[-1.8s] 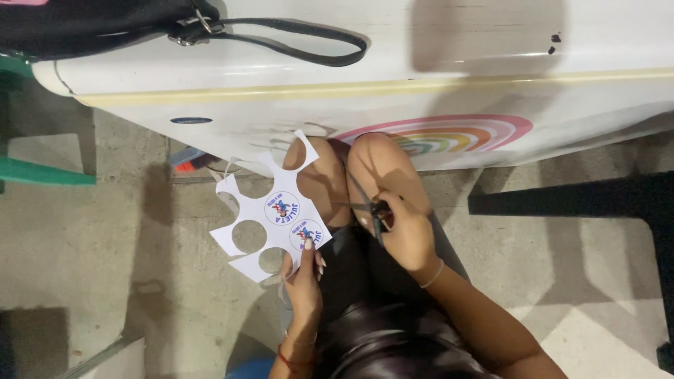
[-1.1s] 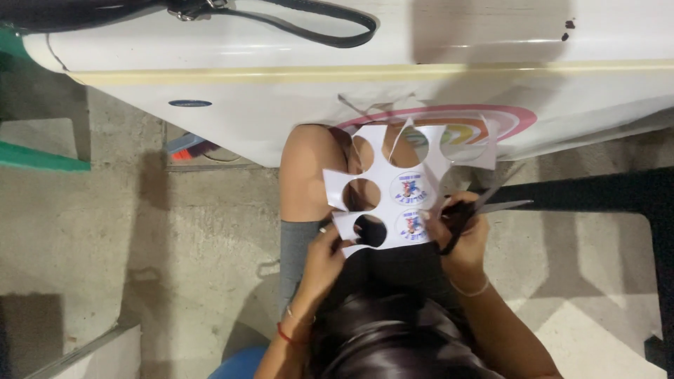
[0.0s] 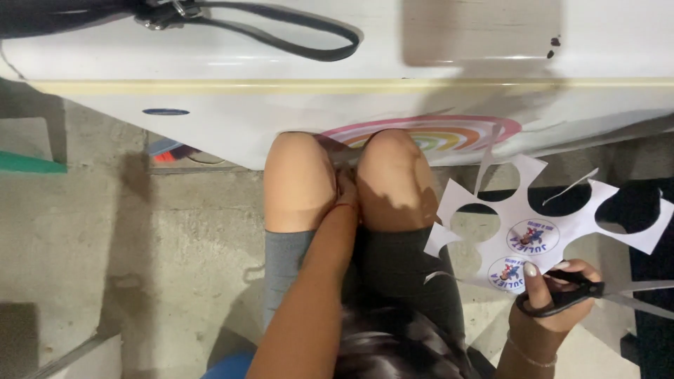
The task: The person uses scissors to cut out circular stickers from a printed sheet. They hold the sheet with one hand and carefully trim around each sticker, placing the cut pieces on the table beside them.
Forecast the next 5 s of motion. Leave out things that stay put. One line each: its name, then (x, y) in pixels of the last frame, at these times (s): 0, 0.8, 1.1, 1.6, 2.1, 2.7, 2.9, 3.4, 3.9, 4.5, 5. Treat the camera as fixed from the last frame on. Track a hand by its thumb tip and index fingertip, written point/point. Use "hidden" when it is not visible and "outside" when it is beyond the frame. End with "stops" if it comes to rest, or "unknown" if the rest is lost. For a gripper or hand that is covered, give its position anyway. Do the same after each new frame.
black-handled scissors: (596, 290) (585, 314) (586, 287) (474, 203) (465, 244) (483, 244) (485, 241) (480, 238) (485, 238) (480, 240) (484, 244)
white sticker sheet with round holes: (535, 230) (527, 244) (535, 228) (450, 178) (450, 218) stops
round Julieta sticker piece: hidden hidden hidden (333, 170) (420, 188) (464, 219) (468, 217) (470, 214) (471, 213) (472, 214) (465, 228)
left hand: (345, 161)/(351, 167) (363, 151)/(368, 158) (366, 159)/(369, 166) (328, 177)/(326, 172) (409, 196)/(406, 210) (453, 236)/(444, 250) (454, 233)/(446, 246) (457, 230)/(450, 243) (458, 229)/(452, 243) (460, 229)/(443, 245) (466, 236)/(461, 230)
right hand: (527, 264)/(560, 270) (512, 296)/(545, 294) (521, 272)/(549, 270) (447, 210)/(466, 196) (446, 258)/(445, 240) (457, 265)/(451, 248) (461, 263)/(458, 249) (452, 259)/(456, 252) (458, 259)/(465, 262) (455, 268)/(462, 261) (462, 275)/(461, 262)

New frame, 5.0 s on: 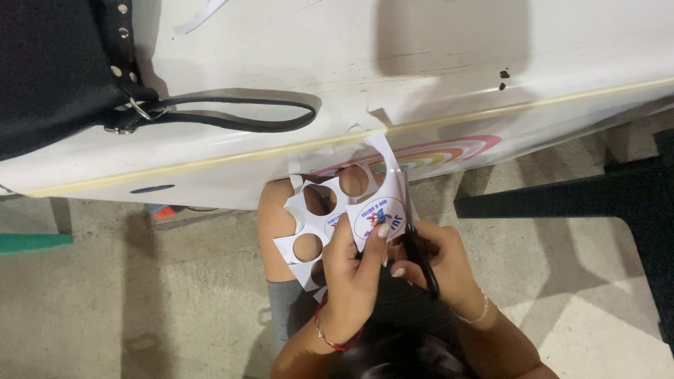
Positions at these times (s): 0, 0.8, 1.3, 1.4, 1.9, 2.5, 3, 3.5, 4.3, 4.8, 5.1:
left hand: (378, 228)/(378, 221) (377, 224)/(380, 213) (378, 223)/(377, 208) (379, 222)/(377, 200) (377, 226)/(356, 243) (372, 224)/(366, 230) (374, 223)/(359, 238) (375, 223)/(359, 240) (379, 229)/(358, 256) (379, 233)/(351, 263) (378, 232)/(353, 261)
right hand: (388, 266)/(394, 251) (388, 258)/(395, 246) (391, 261)/(402, 249) (392, 260)/(404, 250) (393, 262)/(406, 253) (393, 262)/(412, 257) (392, 265)/(409, 256) (391, 269)/(409, 257) (402, 282)/(404, 259) (395, 275)/(407, 259) (394, 273)/(407, 257)

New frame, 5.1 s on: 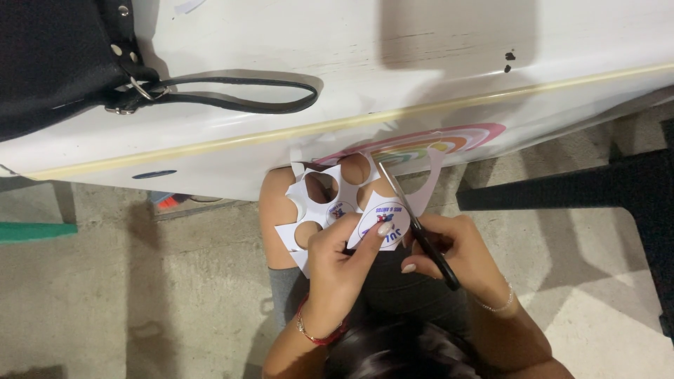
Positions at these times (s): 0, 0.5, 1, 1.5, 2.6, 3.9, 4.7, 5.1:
left hand: (383, 225)/(358, 253) (380, 223)/(365, 247) (379, 223)/(368, 240) (377, 221)/(359, 243) (382, 221)/(384, 222) (385, 218)/(383, 228) (375, 209)/(370, 212) (381, 218)/(377, 238)
right hand: (398, 266)/(412, 251) (398, 266)/(414, 253) (402, 268)/(417, 252) (404, 267)/(417, 252) (395, 264)/(401, 247) (401, 269)/(410, 253) (409, 274)/(389, 254) (398, 275)/(404, 261)

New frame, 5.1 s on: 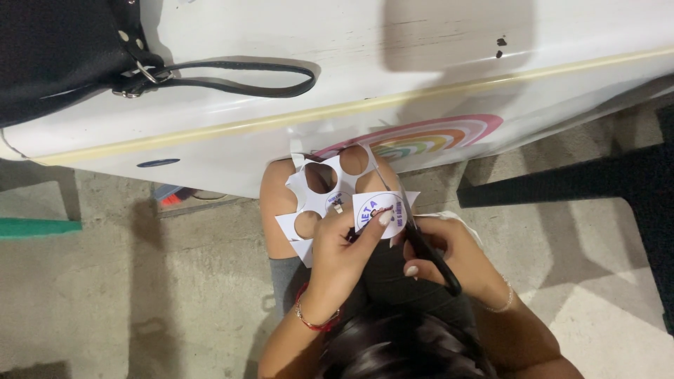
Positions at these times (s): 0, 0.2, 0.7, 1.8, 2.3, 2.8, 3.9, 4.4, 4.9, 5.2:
left hand: (381, 214)/(377, 234) (377, 216)/(375, 235) (382, 216)/(383, 237) (381, 216)/(375, 239) (381, 216)/(376, 240) (377, 215)/(365, 243) (377, 211)/(381, 223) (377, 217)/(378, 239) (375, 216)/(376, 234) (374, 217)/(374, 233)

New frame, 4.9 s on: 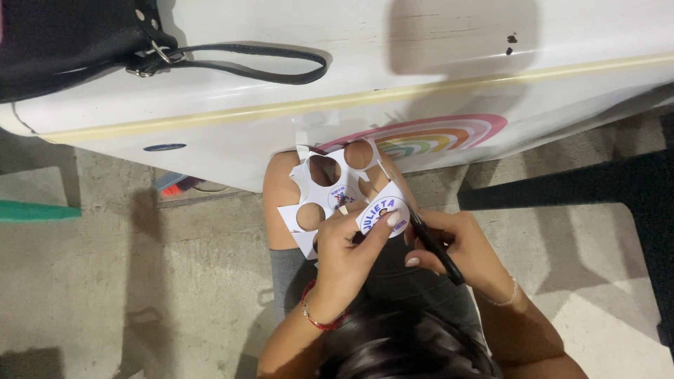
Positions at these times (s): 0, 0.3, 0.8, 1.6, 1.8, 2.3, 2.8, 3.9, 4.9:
left hand: (387, 213)/(386, 231) (385, 214)/(384, 230) (382, 215)/(379, 237) (378, 218)/(375, 233) (377, 212)/(381, 221) (380, 218)/(383, 233) (379, 217)/(378, 238) (386, 215)/(375, 241) (391, 214)/(388, 236)

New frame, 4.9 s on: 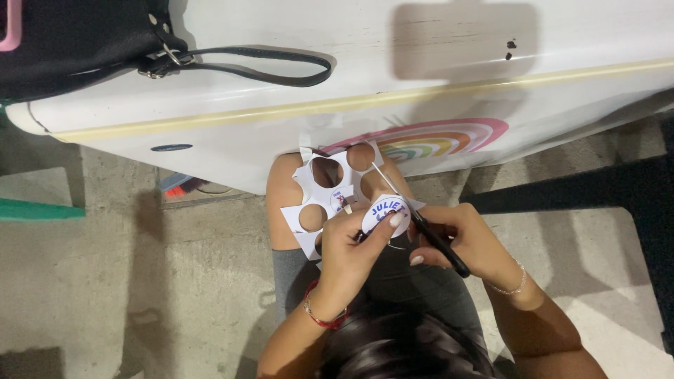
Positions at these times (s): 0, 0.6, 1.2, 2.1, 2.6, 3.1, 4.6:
round Julieta sticker piece: (386, 216) (388, 217) (387, 220) (389, 223) (389, 225) (387, 226) (392, 230)
left hand: (393, 214)/(389, 236) (394, 214)/(390, 236) (394, 218)/(379, 243) (395, 212)/(381, 245) (394, 214)/(379, 246) (396, 215)/(377, 246) (394, 217)/(383, 248)
right hand: (404, 257)/(412, 242) (410, 257)/(417, 243) (418, 264)/(424, 248) (409, 261)/(422, 251) (413, 263)/(424, 251) (417, 269)/(425, 254) (420, 273)/(426, 253)

